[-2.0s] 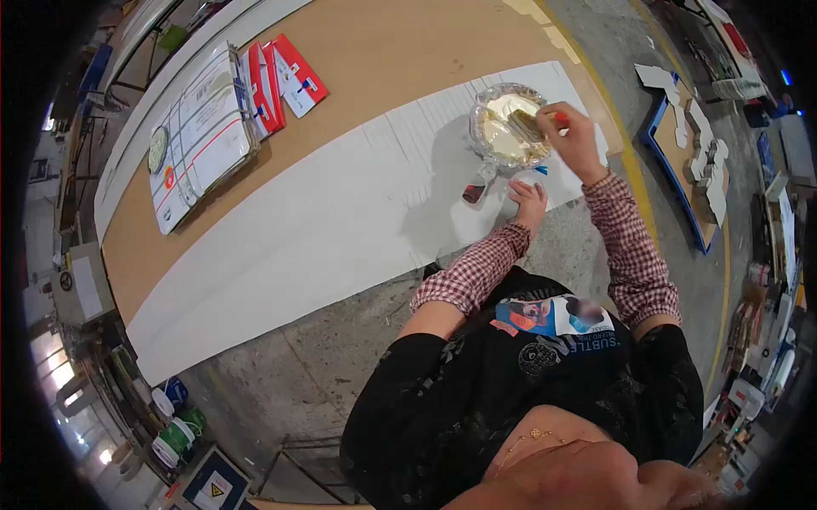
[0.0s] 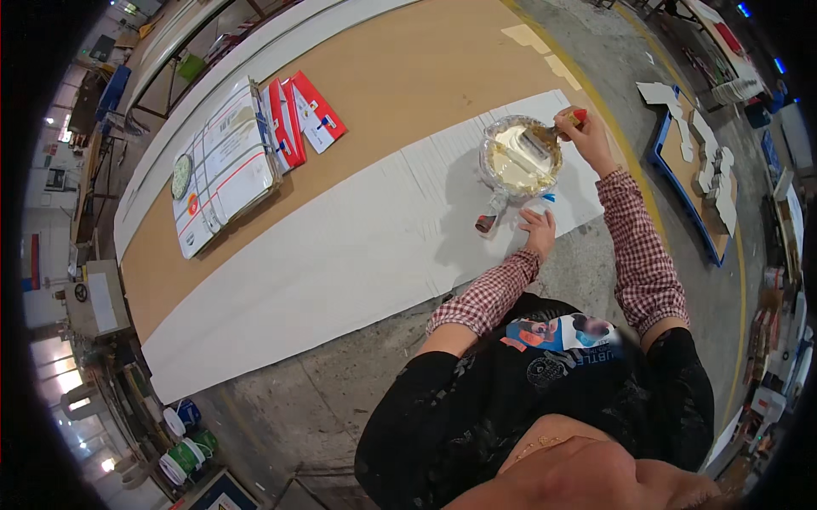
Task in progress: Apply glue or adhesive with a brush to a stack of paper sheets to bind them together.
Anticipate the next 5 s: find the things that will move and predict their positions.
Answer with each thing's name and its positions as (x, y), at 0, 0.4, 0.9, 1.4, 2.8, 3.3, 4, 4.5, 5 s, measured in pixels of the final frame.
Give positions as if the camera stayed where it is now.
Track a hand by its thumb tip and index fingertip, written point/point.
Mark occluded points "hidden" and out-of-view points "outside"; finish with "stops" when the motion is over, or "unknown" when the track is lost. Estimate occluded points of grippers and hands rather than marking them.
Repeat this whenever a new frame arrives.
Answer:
wide glue brush with red-tipped yellow handle: (559, 129) (535, 157) (634, 221) (624, 289) (620, 285) (618, 276) (613, 279) (624, 272) (621, 271)
left hand: (538, 233)/(544, 209) (539, 231)/(544, 211) (503, 232)/(509, 214) (526, 252)/(534, 228) (544, 260)/(545, 227) (556, 251)/(558, 236) stops
right hand: (555, 118)/(557, 123) (535, 152)/(538, 150) (668, 237)/(653, 223) (648, 297)/(637, 296) (632, 288)/(625, 288) (626, 274)/(620, 274) (621, 274)/(616, 276) (632, 270)/(626, 271) (627, 266)/(621, 268)

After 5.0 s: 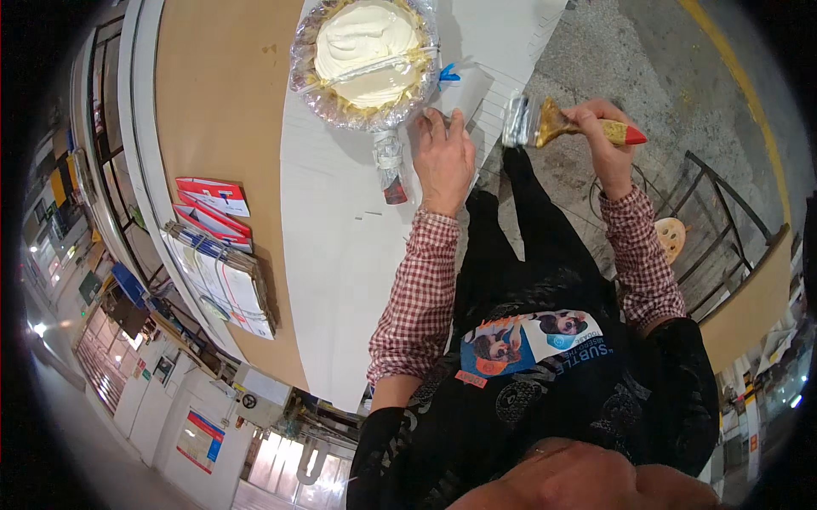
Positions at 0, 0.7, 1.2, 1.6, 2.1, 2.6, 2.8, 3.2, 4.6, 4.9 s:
wide glue brush with red-tipped yellow handle: (569, 125) (567, 108) (574, 125) (568, 130) (556, 157) (571, 156) (568, 184) (583, 179) (562, 198) (582, 216)
left hand: (461, 134)/(457, 111) (454, 139)/(450, 115) (469, 141)/(447, 115) (464, 195)/(423, 165) (441, 190)/(431, 166) (458, 184)/(448, 159) (474, 184)/(451, 156) (471, 205)/(429, 179) (471, 201)/(451, 171) (490, 197)/(453, 167)
right hand: (575, 114)/(568, 118) (580, 94)/(573, 96) (596, 113)/(583, 116) (584, 120)/(573, 121) (565, 149)/(559, 148) (579, 147)/(574, 147) (578, 178)/(572, 178) (596, 177)/(590, 175) (567, 195)/(565, 192) (592, 216)/(589, 214)

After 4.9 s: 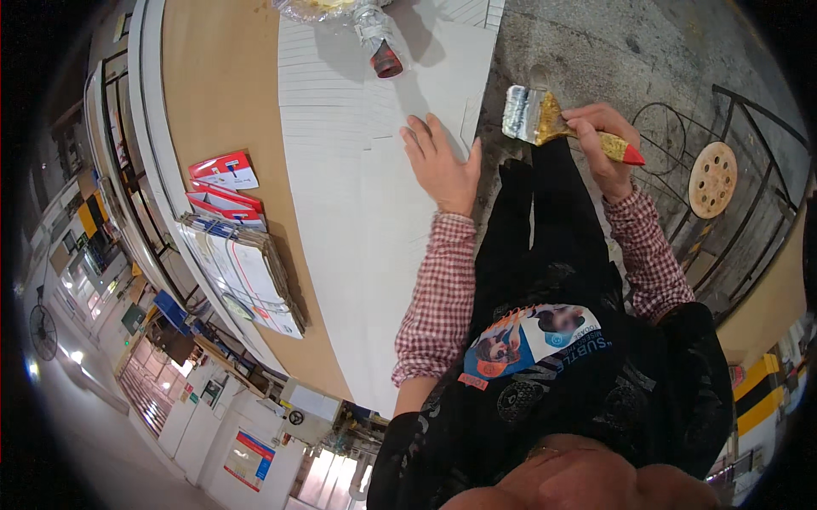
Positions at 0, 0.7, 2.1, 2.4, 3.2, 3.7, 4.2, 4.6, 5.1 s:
wide glue brush with red-tipped yellow handle: (568, 125) (533, 114) (553, 132) (557, 147) (515, 166) (526, 207) (505, 193) (499, 208) (511, 238)
left hand: (482, 145)/(434, 116) (440, 182)/(415, 156) (461, 180)/(421, 153) (459, 199)/(404, 184) (434, 215)/(402, 189) (450, 220)/(395, 207) (419, 245)/(392, 218) (421, 244)/(393, 219) (440, 243)/(391, 232)
right hand: (579, 122)/(576, 123) (536, 111)/(533, 109) (554, 122)/(550, 122) (562, 142)/(557, 142) (517, 168)/(517, 163) (529, 206)/(528, 204) (508, 194)/(506, 193) (500, 210)/(498, 207) (513, 239)/(512, 235)

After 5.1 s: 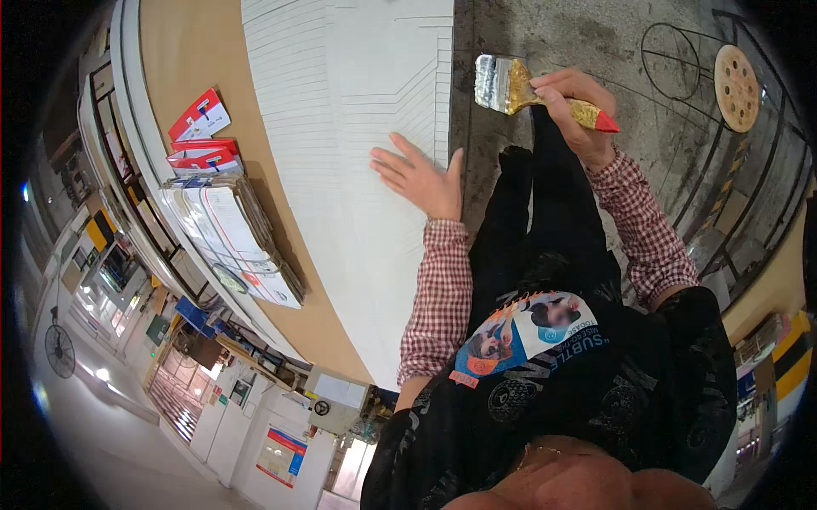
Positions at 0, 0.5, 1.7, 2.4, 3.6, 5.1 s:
wide glue brush with red-tipped yellow handle: (543, 94) (506, 78) (507, 116) (514, 179) (506, 191) (509, 238)
left hand: (455, 148)/(390, 132) (425, 170)/(389, 144) (425, 198)/(389, 175) (443, 189)/(394, 171) (438, 226)/(396, 202) (444, 244)/(405, 223)
right hand: (546, 94)/(544, 92) (513, 78)/(508, 77) (505, 117)/(503, 112) (517, 174)/(515, 172) (508, 191)/(506, 188) (514, 239)/(512, 234)

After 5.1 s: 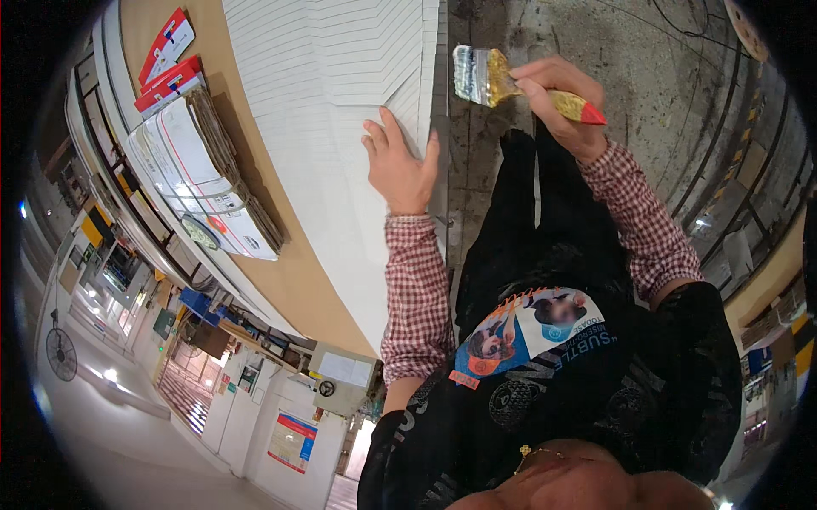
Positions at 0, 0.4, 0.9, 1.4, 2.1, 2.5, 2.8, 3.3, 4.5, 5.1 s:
wide glue brush with red-tipped yellow handle: (523, 85) (529, 98) (522, 100) (529, 128) (518, 126) (517, 139) (526, 160) (515, 154) (523, 196) (521, 196)
left hand: (438, 134)/(385, 107) (442, 155)/(380, 138) (429, 166)/(388, 139) (450, 153)/(391, 133) (432, 194)/(395, 168) (438, 186)/(396, 162) (450, 179)/(391, 167) (429, 215)/(389, 194) (447, 222)/(396, 207) (443, 232)/(405, 209)
right hand: (530, 85)/(527, 81) (535, 99)/(532, 94) (523, 97)/(519, 93) (533, 126)/(530, 121) (520, 122)/(516, 118) (519, 138)/(514, 133) (530, 159)/(527, 156) (517, 158)/(515, 154) (526, 196)/(524, 190) (519, 195)/(515, 191)

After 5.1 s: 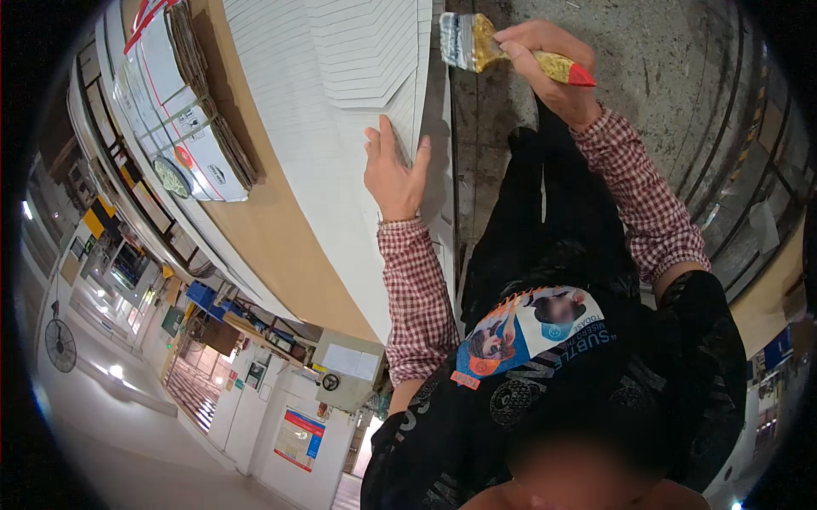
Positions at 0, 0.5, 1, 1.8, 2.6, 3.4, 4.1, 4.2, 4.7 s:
wide glue brush with red-tipped yellow handle: (511, 51) (514, 85) (501, 68) (505, 113) (486, 115) (481, 134) (472, 140) (475, 150) (487, 161)
left hand: (427, 141)/(381, 118) (441, 137)/(376, 123) (423, 167)/(384, 143) (440, 155)/(381, 146) (417, 181)/(379, 161) (422, 196)/(374, 182) (419, 194)/(380, 176) (423, 191)/(381, 174) (432, 203)/(382, 189)
right hand: (508, 49)/(502, 45) (518, 85)/(515, 80) (500, 68)/(497, 64) (507, 115)/(505, 110) (484, 111)/(481, 108) (482, 132)/(479, 128) (473, 139)/(470, 136) (476, 146)/(473, 144) (488, 161)/(487, 159)

